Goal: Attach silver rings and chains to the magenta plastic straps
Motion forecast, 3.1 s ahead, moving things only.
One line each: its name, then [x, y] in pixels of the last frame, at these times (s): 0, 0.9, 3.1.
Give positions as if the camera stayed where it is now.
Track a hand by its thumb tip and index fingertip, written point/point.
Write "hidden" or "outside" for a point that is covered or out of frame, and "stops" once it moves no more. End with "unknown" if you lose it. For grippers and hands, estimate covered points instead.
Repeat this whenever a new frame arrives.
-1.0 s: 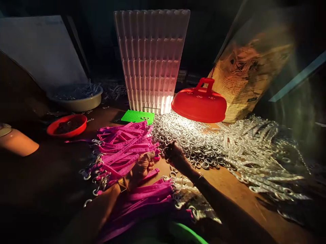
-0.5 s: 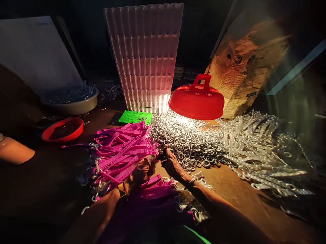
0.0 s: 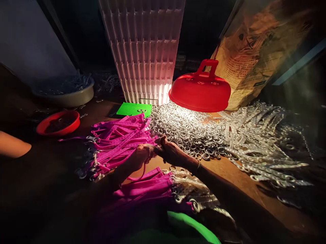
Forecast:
magenta plastic strap: [144, 169] [116, 204] [107, 191]
silver ring: [158, 144] [168, 199] hidden
left hand: [158, 147]/[152, 152] [171, 211]/[166, 226] [140, 191]/[148, 186]
right hand: [157, 150]/[157, 146] [167, 228]/[163, 211] [186, 146]/[181, 141]

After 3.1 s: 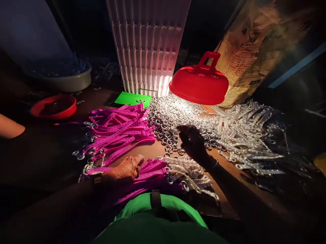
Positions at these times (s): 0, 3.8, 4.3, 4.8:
silver ring: hidden [162, 124] [155, 133] [153, 133]
right hand: [182, 133]/[177, 129] [161, 124]/[161, 123] [155, 135]/[154, 134] [151, 138]/[152, 136]

